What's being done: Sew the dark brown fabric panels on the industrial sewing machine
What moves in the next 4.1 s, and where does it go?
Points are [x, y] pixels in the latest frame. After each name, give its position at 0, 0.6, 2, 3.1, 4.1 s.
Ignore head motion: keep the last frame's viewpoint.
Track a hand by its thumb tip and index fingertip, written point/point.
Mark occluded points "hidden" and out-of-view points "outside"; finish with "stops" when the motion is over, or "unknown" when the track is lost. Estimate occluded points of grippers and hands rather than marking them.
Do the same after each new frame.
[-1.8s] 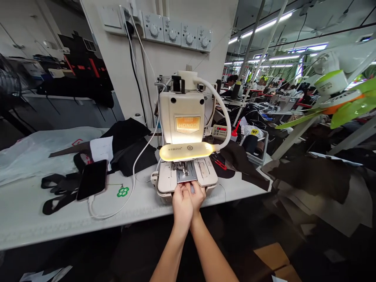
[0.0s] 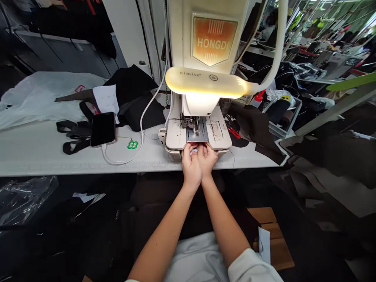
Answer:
left hand: [194, 151]/[193, 142] [195, 153]/[194, 143] [198, 144]/[199, 147] unknown

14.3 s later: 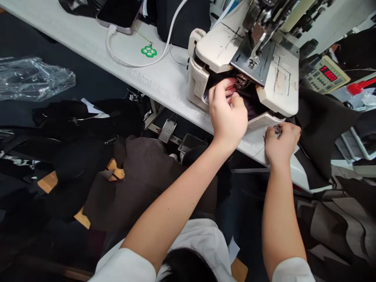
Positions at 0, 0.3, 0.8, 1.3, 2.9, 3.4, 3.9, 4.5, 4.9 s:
left hand: [233, 90]/[237, 78] [229, 93]/[239, 80] [230, 90]/[240, 86] [232, 79]/[244, 83] [244, 83]/[241, 75] [243, 83]/[240, 80] [238, 88]/[238, 82] [239, 86]/[242, 82] [236, 86]/[239, 79]

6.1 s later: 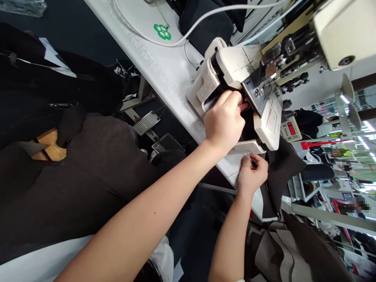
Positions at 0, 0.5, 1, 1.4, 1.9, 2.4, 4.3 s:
left hand: [235, 104]/[243, 108] [244, 105]/[240, 116] [238, 107]/[244, 115] [241, 103]/[243, 110] [245, 104]/[238, 114] [249, 111]/[242, 97] [242, 105]/[242, 110]

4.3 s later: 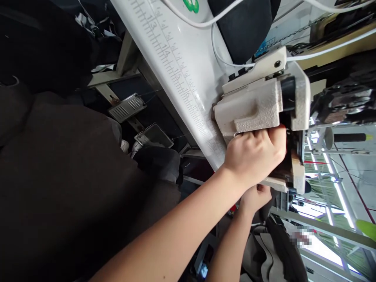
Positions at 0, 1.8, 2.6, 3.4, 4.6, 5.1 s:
small metal bobbin case: hidden [248, 180] hidden [250, 184] [246, 180] [241, 172]
left hand: [280, 138]/[271, 139] [266, 142]/[252, 138] [266, 141]/[251, 144] [280, 144]/[281, 137] [288, 143]/[272, 149] [226, 183]/[234, 176]
right hand: [252, 177]/[252, 174] [259, 179]/[255, 176] [256, 180]/[256, 174] [258, 179]/[255, 177] [261, 181]/[257, 177] [264, 153]/[265, 152]

